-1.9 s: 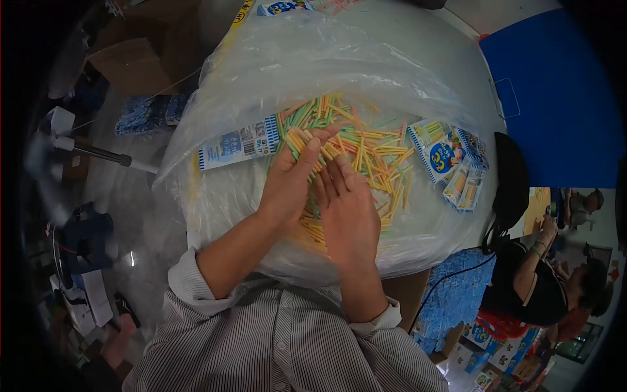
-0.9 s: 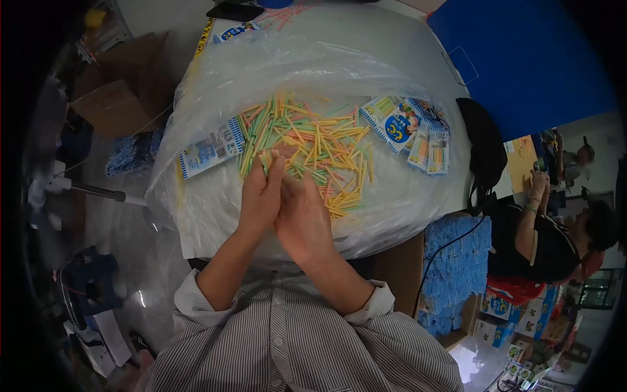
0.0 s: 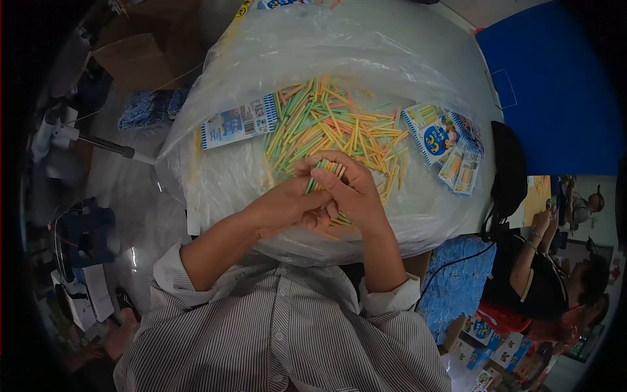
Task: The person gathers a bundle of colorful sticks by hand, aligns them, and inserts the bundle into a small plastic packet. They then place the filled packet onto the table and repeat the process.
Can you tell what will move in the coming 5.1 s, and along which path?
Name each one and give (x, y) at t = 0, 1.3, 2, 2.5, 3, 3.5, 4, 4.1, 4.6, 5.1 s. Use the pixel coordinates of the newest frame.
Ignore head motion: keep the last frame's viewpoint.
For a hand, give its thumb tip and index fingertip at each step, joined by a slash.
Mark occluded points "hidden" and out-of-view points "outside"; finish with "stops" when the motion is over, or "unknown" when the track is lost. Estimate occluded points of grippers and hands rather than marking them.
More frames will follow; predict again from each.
bundle of colorful sticks: (326, 178) (306, 150) (302, 146) (326, 178) (309, 144) (312, 149) (313, 150) (314, 152) (318, 154) (320, 156)
left hand: (330, 194)/(335, 198) (318, 155)/(329, 152) (309, 142)/(323, 135) (331, 184)/(343, 187) (316, 150)/(322, 165) (321, 157)/(322, 173) (320, 155)/(327, 166) stops
right hand: (317, 175)/(306, 166) (361, 158)/(368, 154) (355, 174)/(335, 151) (338, 158)/(317, 156) (325, 140)/(328, 138) (323, 145)/(321, 142) (328, 144)/(324, 136) stops

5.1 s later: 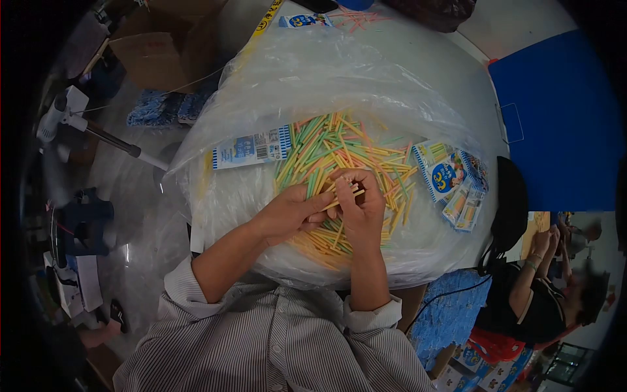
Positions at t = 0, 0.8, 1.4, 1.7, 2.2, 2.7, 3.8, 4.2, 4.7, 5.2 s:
bundle of colorful sticks: (331, 191) (337, 199) (337, 203) (330, 208) (330, 221) (377, 191) (349, 248) (348, 233) (378, 206) (360, 212)
small blue and white plastic packet: (252, 148) (252, 148) (252, 148) (252, 148) (252, 148) (264, 146) (330, 186) (338, 179) (347, 189) (344, 188)
left hand: (331, 191)/(336, 201) (336, 197)/(339, 214) (338, 210)/(334, 230) (337, 215)/(332, 232) (329, 233)/(333, 241) (246, 167)/(250, 150) (321, 231)/(313, 183) (297, 192)/(306, 169) (338, 204)/(349, 197) (335, 193)/(341, 184)
right hand: (339, 183)/(340, 172) (335, 186)/(333, 175) (325, 195)/(325, 183) (338, 195)/(328, 179) (323, 213)/(303, 210) (376, 190)/(372, 200) (330, 235)/(347, 234) (325, 238)/(338, 225) (364, 207)/(380, 190) (342, 223)/(375, 193)

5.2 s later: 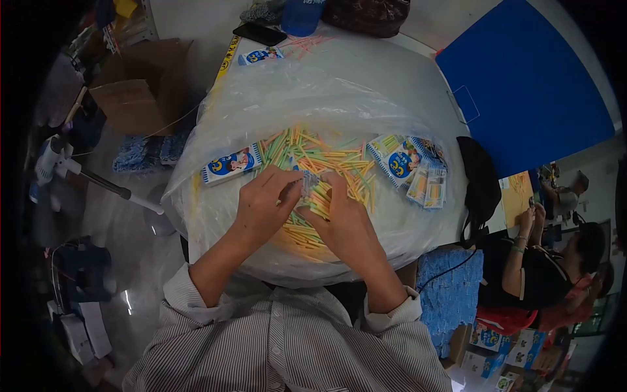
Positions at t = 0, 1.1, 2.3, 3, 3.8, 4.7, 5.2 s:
small blue and white plastic packet: (304, 180) (285, 182) (422, 190) stops
bundle of colorful sticks: hidden hidden hidden hidden hidden (318, 165) (309, 181)
left hand: (297, 185)/(298, 176) (281, 173)/(282, 175) (317, 184)/(310, 160) (290, 254)/(287, 247) (324, 206)/(332, 195) (325, 162)/(332, 165) (320, 171)/(326, 170)
right hand: (306, 208)/(328, 179) (316, 199)/(325, 182) (427, 199)/(435, 196) (336, 251)/(337, 242) (348, 260)/(344, 252) (342, 155)/(340, 149) (332, 146)/(333, 131)

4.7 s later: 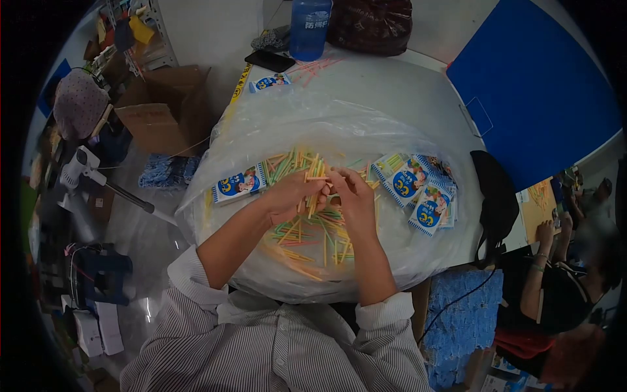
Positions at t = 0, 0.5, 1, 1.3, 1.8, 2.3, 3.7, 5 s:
bundle of colorful sticks: (315, 186) (304, 201) (297, 198) (290, 179) (303, 222) (295, 231) (277, 192) (282, 202)
left hand: (321, 183)/(328, 185) (314, 192)/(321, 191) (308, 185)/(317, 187) (294, 172)/(303, 171) (308, 217)/(319, 217) (303, 233)/(315, 231) (282, 199)/(287, 212) (289, 207)/(292, 217)
right hand: (338, 176)/(337, 170) (322, 167)/(324, 152) (304, 178)/(300, 177) (322, 189)/(304, 181) (315, 179)/(295, 182) (311, 180)/(281, 205) (291, 189)/(293, 184) (291, 190)/(288, 185)

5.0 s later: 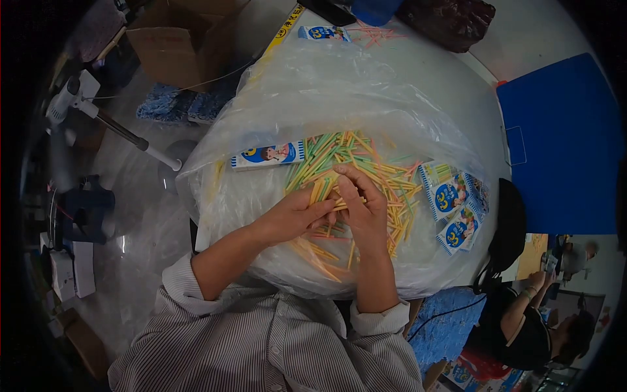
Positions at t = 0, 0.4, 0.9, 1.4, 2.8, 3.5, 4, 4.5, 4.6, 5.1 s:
bundle of colorful sticks: (327, 192) (328, 194) (330, 196) (335, 195) (335, 204) (327, 209) (336, 221) (386, 212) (384, 212) (377, 216)
small blue and white plastic packet: (267, 155) (267, 155) (267, 155) (267, 155) (267, 155) (267, 155) (267, 155) (267, 155) (282, 156) (278, 151)
left hand: (335, 202)/(334, 213) (335, 202)/(332, 218) (334, 200)/(332, 215) (335, 200)/(333, 219) (334, 208)/(336, 221) (335, 222)/(340, 230) (331, 247)/(337, 239) (266, 165)/(272, 149) (267, 169)/(272, 157) (262, 160)/(263, 153)
right hand: (344, 181)/(339, 172) (343, 182)/(340, 177) (334, 187)/(333, 181) (338, 187)/(339, 183) (333, 192)/(325, 187) (339, 197)/(338, 175) (329, 210)/(308, 211) (384, 203)/(381, 226) (380, 205)/(379, 225) (369, 207)/(367, 221)

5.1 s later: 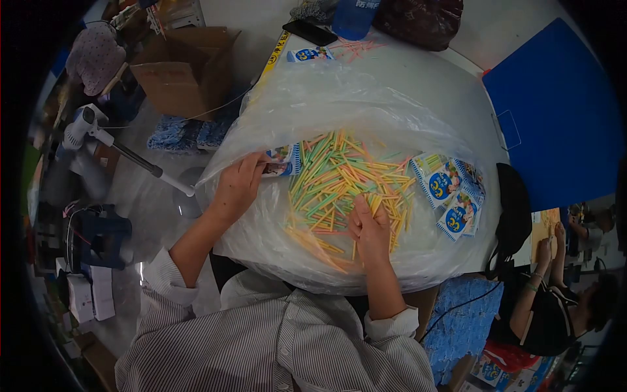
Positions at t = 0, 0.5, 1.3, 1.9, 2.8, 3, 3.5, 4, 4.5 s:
bundle of colorful sticks: (369, 204) (368, 206) (373, 207) (388, 228) (363, 238) (373, 232) (358, 250) (356, 245) (367, 240)
small blue and white plastic packet: (277, 157) (276, 163) (299, 171) (347, 230) (356, 209) (358, 204) (369, 203) (367, 198) (367, 196)
left hand: (265, 166)/(266, 160) (271, 177)/(270, 174) (277, 181)/(279, 174) (334, 213)/(325, 208) (343, 215)/(342, 201) (344, 213)/(348, 200) (336, 207)/(339, 193) (339, 213)/(340, 189) (333, 214)/(338, 194)
right hand: (361, 197)/(361, 209) (358, 201)/(358, 212) (366, 206)/(358, 210) (370, 228)/(363, 221) (347, 230)/(358, 228) (344, 228)/(351, 220) (342, 246)/(361, 228) (346, 241)/(370, 223) (356, 230)/(373, 219)

